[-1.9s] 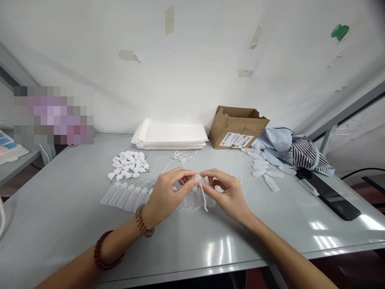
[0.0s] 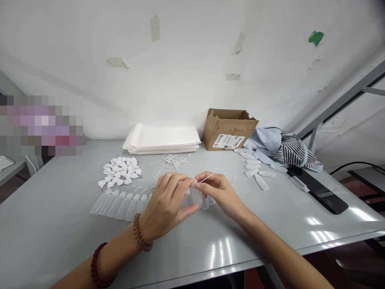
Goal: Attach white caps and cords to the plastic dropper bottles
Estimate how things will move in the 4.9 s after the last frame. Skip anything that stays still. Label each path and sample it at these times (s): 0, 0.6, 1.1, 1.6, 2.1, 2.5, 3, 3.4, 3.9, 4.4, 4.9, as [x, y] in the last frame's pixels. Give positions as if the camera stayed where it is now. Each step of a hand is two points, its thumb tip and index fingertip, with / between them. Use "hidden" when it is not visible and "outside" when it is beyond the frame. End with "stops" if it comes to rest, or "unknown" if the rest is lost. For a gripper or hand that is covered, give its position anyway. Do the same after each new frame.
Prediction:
translucent dropper bottle: [196, 194] [232, 176] [240, 183] [240, 189] [238, 193] stops
white cord: [206, 177] [238, 162] hidden hidden hidden hidden [239, 183] stops
translucent dropper bottle: [262, 182] [262, 182] [262, 182] [262, 182] [262, 182] [262, 182] [262, 182] [262, 182] [264, 181] [264, 181] [269, 186]
white cord: hidden hidden hidden hidden hidden hidden hidden hidden hidden [164, 166] [152, 155]
left hand: [195, 197]/[196, 182] [235, 187]/[226, 169] [245, 192]/[236, 175] [248, 198]/[234, 184] [244, 200]/[231, 186] [247, 201]/[230, 184] [185, 169]/[179, 169] [158, 169]/[157, 174] [165, 163]/[168, 162] [164, 163]/[166, 166] [153, 145]/[152, 146]
right hand: [195, 183]/[193, 185] [230, 167]/[229, 158] [241, 173]/[240, 172] [241, 181]/[239, 180] [238, 183]/[235, 183] [238, 184]/[235, 183] [243, 171]/[242, 171] [266, 170]/[266, 171] [260, 182]/[263, 184] [262, 181]/[268, 183] [267, 188]/[270, 188]

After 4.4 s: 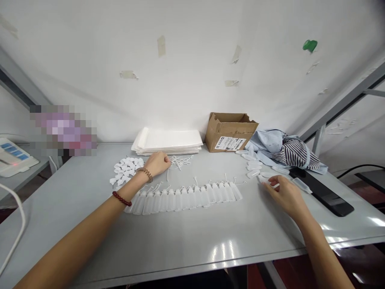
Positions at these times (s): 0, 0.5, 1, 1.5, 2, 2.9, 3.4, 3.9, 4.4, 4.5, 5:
translucent dropper bottle: [265, 182] [269, 186] [206, 168] [191, 178] [192, 183] [191, 187] [164, 240] [158, 244] [155, 237] stops
white cord: [168, 167] [157, 156] [158, 160] [180, 176] [183, 183] [199, 169] [180, 217] [173, 223] [166, 219] stops
left hand: [168, 164]/[170, 167] [159, 147]/[158, 148] [160, 147]/[161, 149] [183, 172]/[183, 177] [185, 174]/[185, 183] [193, 201]/[187, 173] [167, 248]/[174, 221] [161, 256]/[170, 226] [158, 244]/[162, 225] [157, 242]/[161, 223] [154, 240]/[158, 222]
right hand: [263, 182]/[269, 184] [267, 188]/[271, 189] [207, 171]/[209, 169] [194, 183]/[194, 179] [193, 189]/[192, 182] [193, 181]/[185, 183] [172, 236]/[171, 222] [179, 231]/[170, 228] [173, 227]/[170, 230] [172, 226]/[170, 230] [175, 224]/[173, 228]

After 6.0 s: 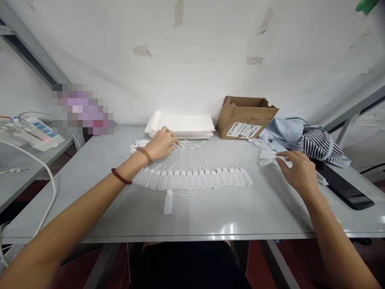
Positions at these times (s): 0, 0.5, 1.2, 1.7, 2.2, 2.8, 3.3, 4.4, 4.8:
translucent dropper bottle: [265, 162] [265, 162] [265, 161] [264, 149] [205, 145] [190, 157] [189, 158] [186, 165] [186, 167]
white cord: hidden hidden [177, 144] [179, 144] [178, 148] [182, 158] [181, 160] [179, 148] [179, 148]
left hand: [175, 146]/[179, 146] [178, 147]/[177, 148] [175, 139]/[175, 143] [179, 139]/[178, 144] [180, 144]/[179, 151] [184, 153]/[185, 159] [185, 154]/[185, 161] [186, 156]/[184, 166] [186, 162]/[180, 171]
right hand: [278, 158]/[275, 157] [276, 159]/[274, 158] [269, 165]/[258, 161] [265, 154]/[264, 143] [208, 148]/[213, 146] [195, 163]/[201, 162] [193, 164]/[199, 165] [190, 166]/[196, 165] [187, 172]/[188, 160]

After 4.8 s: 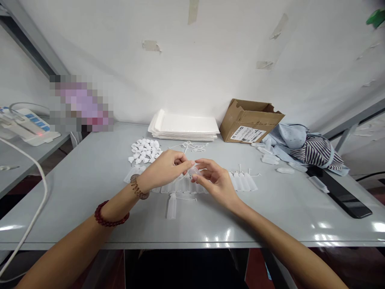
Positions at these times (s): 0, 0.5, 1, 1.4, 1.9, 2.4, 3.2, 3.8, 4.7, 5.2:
translucent dropper bottle: [172, 206] [172, 206] [172, 206] [172, 206] [172, 206] [172, 206] [172, 206] [172, 206] [166, 209] [165, 209]
translucent dropper bottle: [194, 171] [197, 172] [203, 174] [202, 176] [201, 172] [190, 189] [181, 209] [178, 210] stops
white cord: [186, 150] [194, 163] [210, 154] [215, 159] [217, 157] [207, 173] [187, 196] [184, 198] hidden hidden
left hand: [194, 165]/[187, 174] [195, 162]/[192, 173] [202, 163]/[202, 164] [202, 166]/[202, 165] [201, 175]/[208, 162] [187, 195]/[198, 177] [179, 216]/[184, 196] [178, 220]/[182, 199] [163, 224]/[172, 198] [163, 223]/[170, 202]
right hand: [194, 176]/[195, 163] [195, 176]/[192, 165] [204, 166]/[196, 168] [205, 170]/[198, 171] [206, 172]/[195, 168] [210, 183]/[203, 167] [193, 198]/[189, 203] [192, 197]/[189, 202] [180, 220]/[181, 206] [175, 230]/[180, 204]

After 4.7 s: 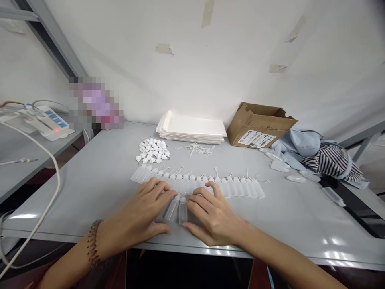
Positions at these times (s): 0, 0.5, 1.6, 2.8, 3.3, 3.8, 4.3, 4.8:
translucent dropper bottle: [171, 210] [170, 211] [171, 214] [168, 221] [169, 218] [169, 217] [169, 217] [170, 213]
translucent dropper bottle: [183, 211] [183, 213] [181, 215] [180, 223] [180, 219] [181, 218] [181, 218] [181, 213]
left hand: [167, 225]/[177, 200] [167, 224]/[175, 203] [170, 232]/[170, 211] [173, 243]/[176, 214] [171, 226]/[178, 202] [171, 224]/[179, 198] [172, 228]/[178, 199] [173, 228]/[178, 200]
right hand: [185, 223]/[186, 209] [180, 232]/[185, 206] [180, 230]/[182, 208] [183, 237]/[179, 216] [185, 230]/[178, 212] [186, 230]/[179, 210] [186, 231]/[178, 209] [183, 226]/[180, 206]

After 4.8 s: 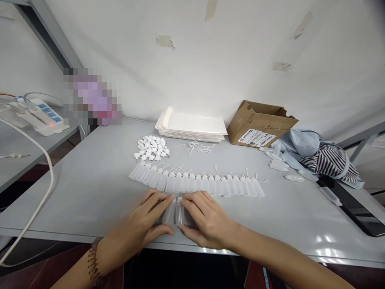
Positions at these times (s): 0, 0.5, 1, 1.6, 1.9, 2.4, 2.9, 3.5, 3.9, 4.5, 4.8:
translucent dropper bottle: [279, 167] [279, 167] [279, 167] [279, 167] [279, 167] [282, 164] [280, 165] [274, 154] [228, 165] [236, 161] [233, 163]
white cord: hidden hidden hidden hidden hidden [194, 143] [192, 144] [204, 142] [206, 148] [212, 153] [205, 154]
left hand: [172, 227]/[177, 198] [170, 223]/[173, 198] [166, 219]/[172, 198] [181, 146]/[181, 148] [188, 143]/[190, 146] [191, 140]/[190, 141] [187, 141]/[186, 142] [199, 146]/[197, 148] [210, 163]/[210, 164] [213, 169]/[216, 172] [212, 169]/[216, 171]
right hand: [183, 225]/[179, 204] [180, 223]/[179, 204] [178, 221]/[179, 205] [275, 145]/[272, 144] [273, 163]/[270, 159] [275, 167]/[271, 162] [282, 170]/[271, 163] [253, 156]/[251, 150] [217, 175]/[215, 167] [229, 163]/[226, 165] [225, 169]/[226, 171]

